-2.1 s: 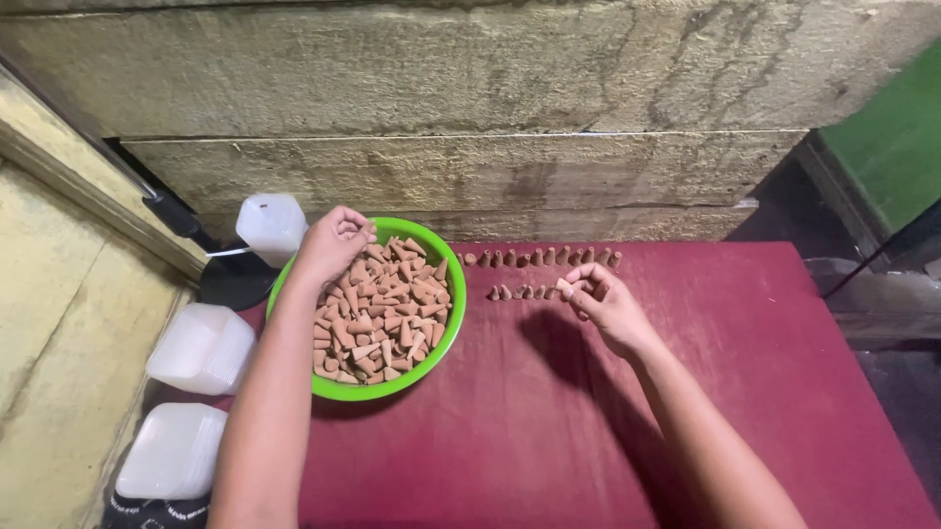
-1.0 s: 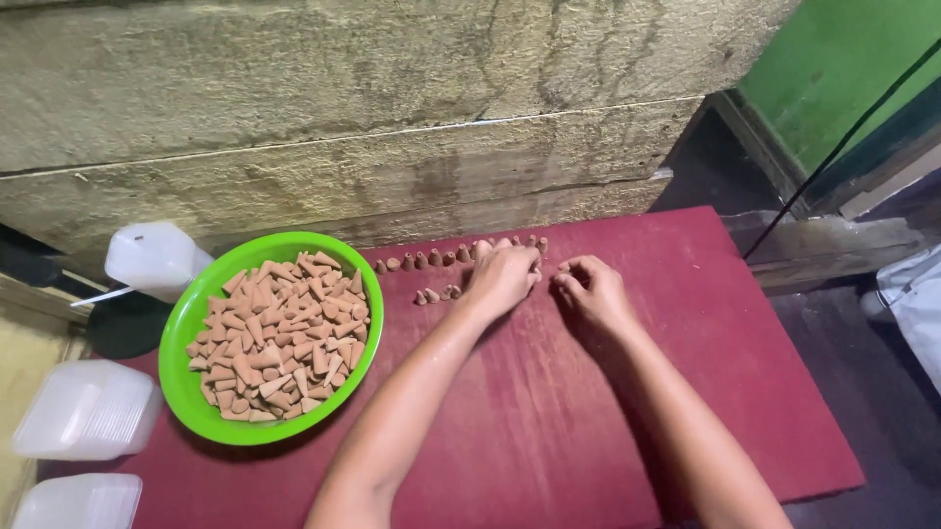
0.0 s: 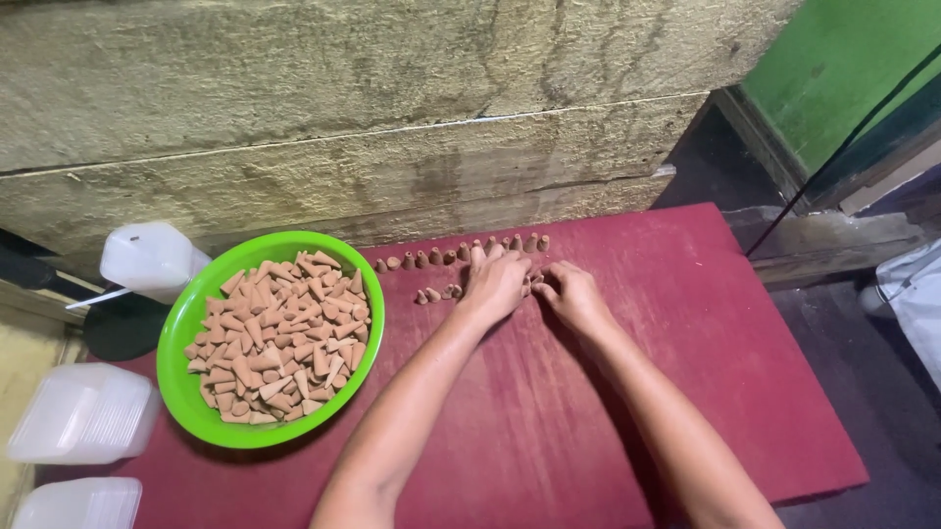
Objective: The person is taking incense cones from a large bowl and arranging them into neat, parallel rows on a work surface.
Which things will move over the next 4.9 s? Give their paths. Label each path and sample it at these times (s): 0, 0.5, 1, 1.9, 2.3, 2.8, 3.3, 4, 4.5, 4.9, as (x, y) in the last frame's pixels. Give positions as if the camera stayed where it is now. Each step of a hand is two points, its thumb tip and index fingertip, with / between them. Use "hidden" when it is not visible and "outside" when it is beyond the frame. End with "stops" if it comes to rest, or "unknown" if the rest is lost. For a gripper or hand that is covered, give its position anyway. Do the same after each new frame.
brown incense cone: hidden hidden hidden hidden hidden hidden hidden (257, 363) (372, 329) (498, 298)
brown incense cone: hidden hidden hidden hidden hidden hidden (318, 335) (341, 329) (460, 328) (577, 306)
left hand: (530, 287)/(526, 280) (527, 291)/(523, 282) (527, 287)/(522, 281) (436, 357)/(421, 370) (231, 409)/(245, 403) (269, 404)/(262, 387) (270, 401)/(261, 393) (263, 377)/(253, 365) (365, 334)/(372, 318) (504, 307)/(509, 286)
right hand: (536, 288)/(537, 276) (534, 289)/(534, 278) (536, 288)/(535, 276) (528, 260)/(526, 293) (370, 344)/(361, 340) (344, 371)/(338, 356) (320, 351)/(315, 345) (338, 335)/(332, 328) (459, 332)/(456, 324) (579, 314)/(574, 300)

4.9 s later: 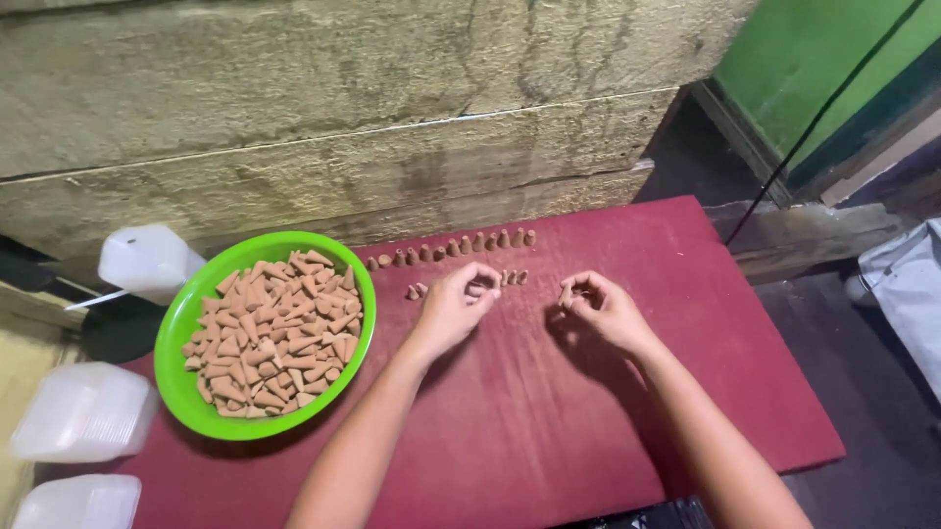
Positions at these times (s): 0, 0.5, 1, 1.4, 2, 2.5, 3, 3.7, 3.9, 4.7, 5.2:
brown incense cone: (490, 288) (532, 267) stops
brown incense cone: (566, 295) (557, 269) (541, 270) stops
left hand: (495, 296)/(499, 276) (535, 279)/(534, 271) (532, 283)/(531, 276) (530, 286)/(531, 270) (532, 287)/(535, 254) (503, 265)/(488, 282) (356, 370)/(337, 398) (267, 369)/(262, 352) (260, 358)/(261, 347) (212, 352)/(208, 343) (208, 348)/(206, 340)
right hand: (568, 303)/(563, 289) (559, 275)/(557, 263) (543, 277)/(543, 269) (542, 280)/(541, 270) (548, 280)/(547, 261) (565, 246)/(561, 266) (432, 281)/(430, 286) (296, 322)/(288, 312) (318, 321)/(308, 313) (277, 384)/(282, 371) (286, 348)/(279, 333)

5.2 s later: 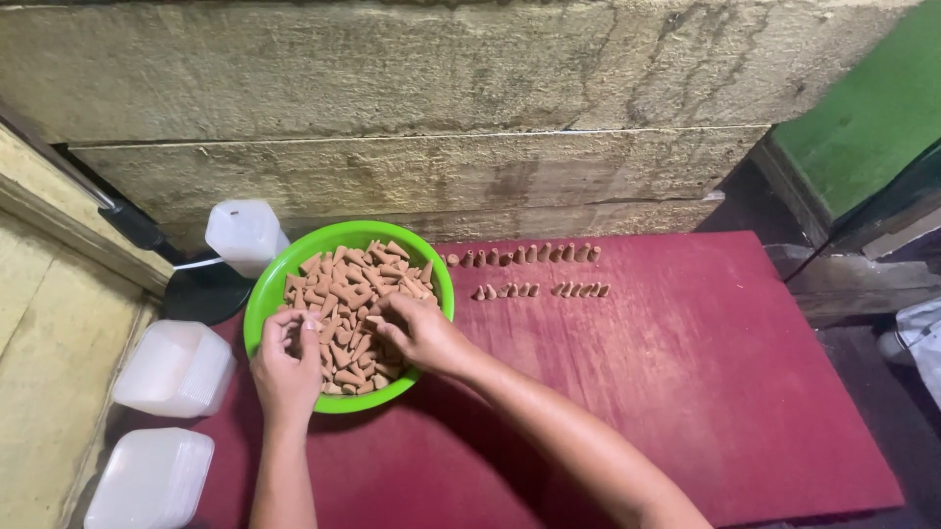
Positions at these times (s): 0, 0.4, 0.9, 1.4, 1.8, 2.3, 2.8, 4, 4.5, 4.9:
brown incense cone: (310, 322) (311, 322) (315, 323) (311, 320) (321, 315) (399, 303) (514, 321) (632, 288) stops
brown incense cone: hidden (392, 304) (391, 303) (367, 315) (402, 280) (454, 314) (591, 335) (643, 287) (643, 291) (650, 291)
left hand: (308, 323)/(306, 316) (304, 327)/(300, 312) (310, 327)/(306, 312) (305, 328)/(303, 318) (318, 319)/(312, 304) (396, 309)/(397, 289) (510, 326)/(516, 313) (628, 297)/(628, 292) stops
right hand: (377, 333)/(372, 317) (393, 312)/(388, 301) (390, 312)/(387, 299) (365, 319)/(368, 322) (402, 282)/(391, 273) (460, 316)/(449, 300) (592, 342)/(587, 325) (644, 293)/(641, 285) (642, 295)/(640, 279) (651, 297)/(651, 274)

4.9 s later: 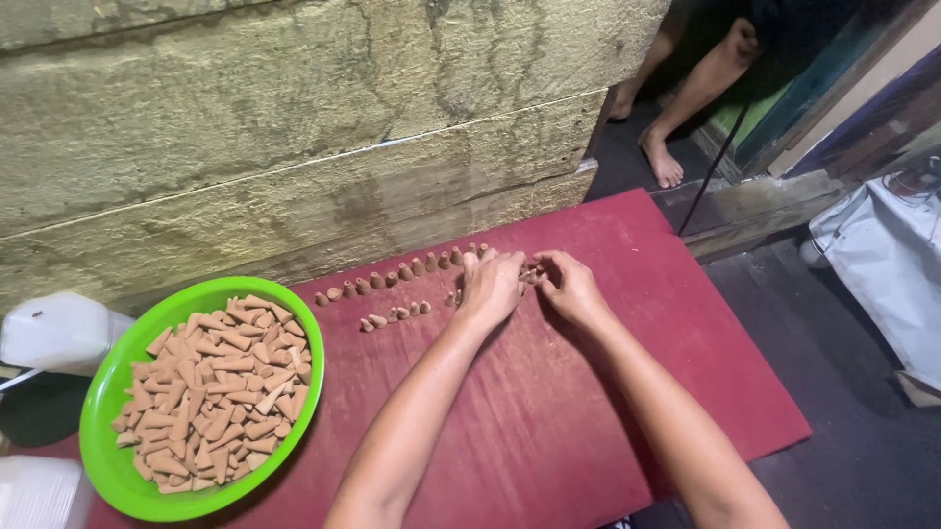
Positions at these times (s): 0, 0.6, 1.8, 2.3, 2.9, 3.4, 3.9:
brown incense cone: hidden hidden hidden (185, 405) (288, 370) (480, 328) (545, 273)
brown incense cone: hidden hidden hidden (278, 352) (405, 354) (552, 319) (569, 270)
left hand: (522, 288)/(521, 276) (399, 361)/(392, 370) (242, 418)/(232, 411) (195, 418)/(190, 394) (296, 377)/(290, 365) (485, 340)/(485, 328) (546, 278)/(540, 273)
right hand: (538, 281)/(534, 258) (485, 267)/(469, 260) (283, 371)/(281, 353) (263, 370)/(266, 350) (394, 369)/(392, 355) (551, 331)/(542, 318) (566, 278)/(567, 265)

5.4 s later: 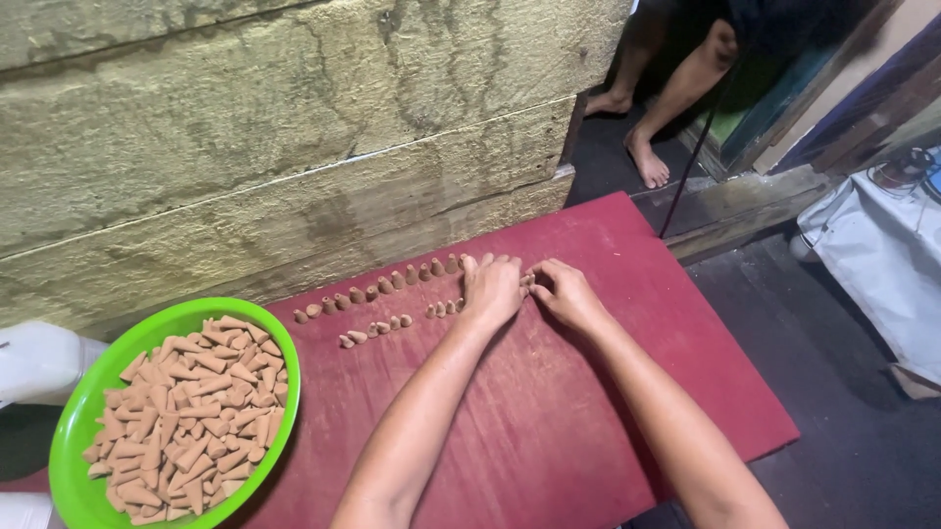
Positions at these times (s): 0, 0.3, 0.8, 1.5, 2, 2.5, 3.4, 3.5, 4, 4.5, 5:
left hand: (526, 288)/(517, 277) (521, 288)/(514, 277) (468, 298)/(455, 306) (271, 449)/(248, 477) (145, 483)/(136, 473) (131, 474)/(125, 448) (122, 475)/(118, 448) (121, 474)/(118, 448) (141, 454)/(151, 428) (121, 430)/(120, 425) (112, 430)/(110, 420)
right hand: (530, 289)/(527, 277) (547, 283)/(542, 262) (564, 282)/(559, 277) (413, 326)/(411, 330) (220, 401)/(215, 402) (237, 397)/(231, 384) (228, 397)/(225, 386) (228, 398)/(230, 388) (218, 404)/(216, 389) (224, 366)/(212, 360) (222, 375)/(201, 370)

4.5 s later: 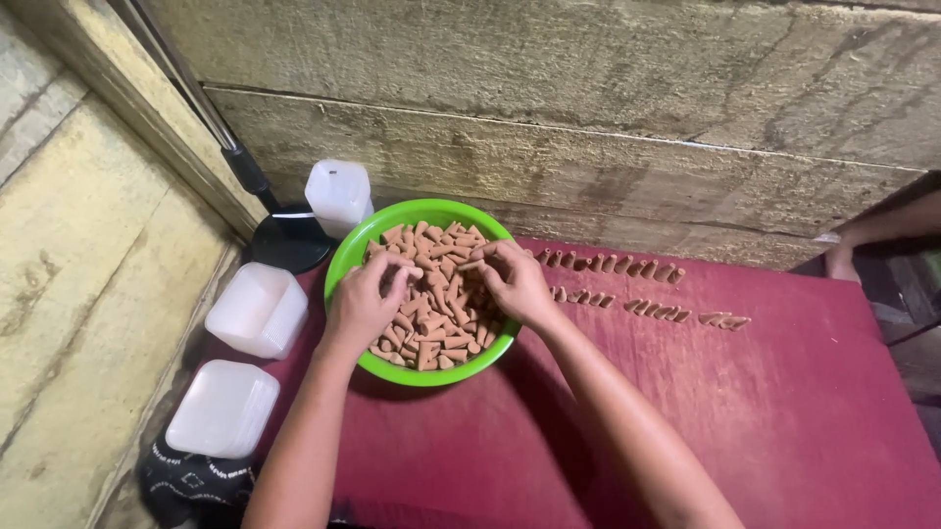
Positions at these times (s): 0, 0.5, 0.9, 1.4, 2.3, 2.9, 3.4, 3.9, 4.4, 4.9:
brown incense cone: (413, 272) (419, 273) (463, 280) (525, 290) (770, 331) (796, 324) (778, 324) (794, 325) (785, 327) (773, 330)
brown incense cone: (470, 266) (471, 265) (524, 285) (669, 330) (821, 349) (795, 329) (785, 326) (800, 329) (794, 330) (785, 332)
left hand: (402, 276)/(403, 271) (403, 272)/(406, 264) (438, 300)/(451, 293) (497, 297)/(503, 282) (736, 341)/(741, 332) (764, 330)/(764, 323) (749, 328)/(750, 321) (759, 327)/(760, 316) (701, 353)/(677, 361) (464, 362)/(454, 370)
right hand: (480, 265)/(474, 255) (476, 271)/(465, 259) (516, 290)/(511, 281) (651, 341)/(650, 328) (803, 354)/(806, 342) (777, 333)/(781, 321) (761, 331)/(764, 321) (778, 335)/(780, 317) (781, 331)/(769, 322) (581, 313)/(569, 308)

